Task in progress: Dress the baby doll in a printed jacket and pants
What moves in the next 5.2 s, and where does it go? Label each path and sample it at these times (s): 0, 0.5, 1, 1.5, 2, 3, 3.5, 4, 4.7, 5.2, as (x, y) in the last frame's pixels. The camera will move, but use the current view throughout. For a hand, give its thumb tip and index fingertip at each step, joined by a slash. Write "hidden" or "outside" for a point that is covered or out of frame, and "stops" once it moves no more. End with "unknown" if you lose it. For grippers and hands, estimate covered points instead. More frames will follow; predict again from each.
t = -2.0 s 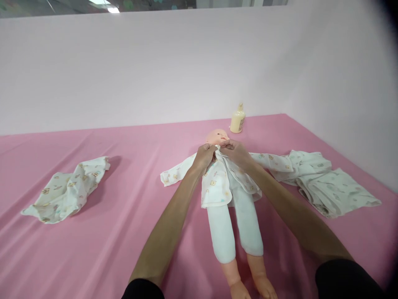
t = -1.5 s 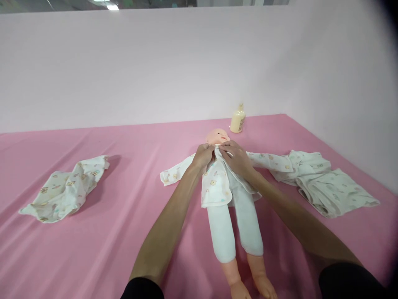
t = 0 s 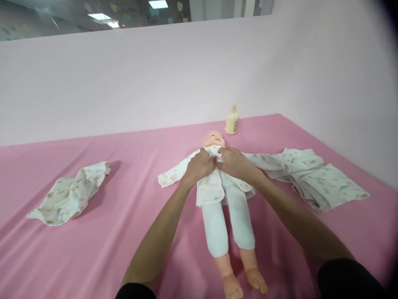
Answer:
left hand: (217, 160)/(211, 159) (215, 162)/(214, 163) (207, 152)/(210, 158) (207, 152)/(210, 155) (215, 156)/(218, 157) (215, 156)/(218, 161) (215, 156)/(215, 162) (217, 154)/(215, 162) (216, 157)/(216, 160) (218, 154)/(212, 160)
right hand: (221, 162)/(220, 159) (231, 157)/(226, 155) (231, 158)/(237, 155) (228, 156)/(232, 157) (224, 153)/(224, 157) (222, 153)/(221, 155) (217, 152)/(217, 155) (218, 153)/(217, 157) (217, 152)/(218, 156) (217, 152)/(219, 154)

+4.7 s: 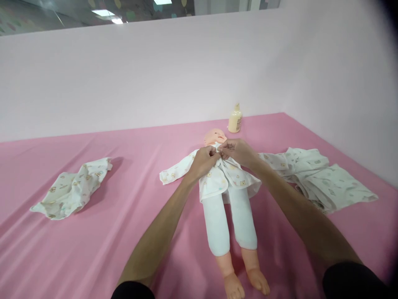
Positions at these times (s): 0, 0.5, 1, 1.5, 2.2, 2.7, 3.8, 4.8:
left hand: (219, 155)/(219, 158) (221, 152)/(215, 158) (219, 151)/(216, 158) (217, 149)/(217, 156) (217, 150)/(219, 154) (215, 155)/(215, 156) (215, 174)/(217, 170) (212, 167)/(216, 169)
right hand: (220, 150)/(220, 154) (220, 150)/(222, 152) (221, 149)/(220, 153) (220, 147)/(222, 149) (222, 154)/(216, 151) (222, 169)/(221, 158) (229, 180)/(224, 167) (233, 162)/(231, 168)

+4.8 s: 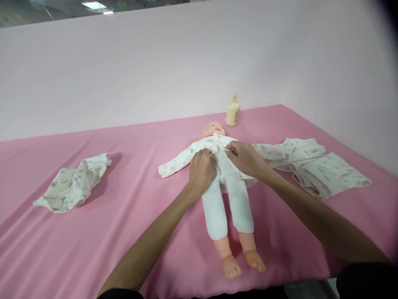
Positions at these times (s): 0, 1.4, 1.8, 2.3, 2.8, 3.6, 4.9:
left hand: (209, 158)/(213, 160) (217, 157)/(218, 163) (216, 159)/(219, 160) (217, 157)/(218, 164) stops
right hand: (229, 152)/(228, 157) (227, 158)/(231, 162) (228, 159)/(237, 161) (225, 153)/(228, 159) (219, 153)/(221, 151) (219, 155)/(215, 154) (221, 155)/(215, 157)

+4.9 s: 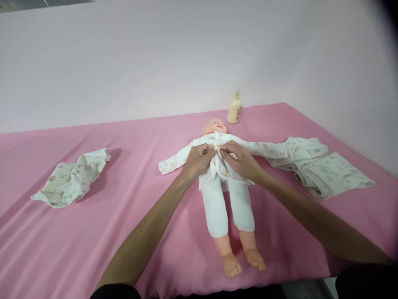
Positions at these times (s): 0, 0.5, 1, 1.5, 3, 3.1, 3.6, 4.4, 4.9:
left hand: (218, 152)/(216, 157) (217, 152)/(216, 157) (217, 152)/(217, 159) (216, 160)/(216, 164) (213, 188)/(218, 191) (212, 190)/(216, 195) (209, 144)/(216, 139) (201, 154)/(192, 160) (195, 156)/(187, 164)
right hand: (223, 152)/(217, 154) (221, 151)/(215, 152) (221, 152)/(213, 153) (221, 156)/(215, 153) (245, 182)/(239, 187) (245, 187)/(241, 191) (217, 144)/(214, 140) (239, 147)/(238, 150) (237, 150)/(243, 157)

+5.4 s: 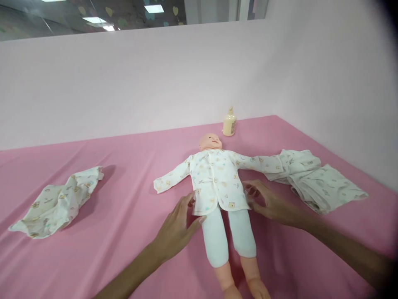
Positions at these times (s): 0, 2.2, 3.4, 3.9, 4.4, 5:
white printed baby jacket: (215, 179) (175, 261) stops
white baby pants with orange prints: (58, 203) (45, 248) (196, 183) (200, 190) (211, 185) (224, 217)
left hand: (199, 217)/(196, 194) outside (117, 159)/(97, 114) (133, 151)/(136, 168) (138, 144)/(138, 164) (188, 175)/(178, 194)

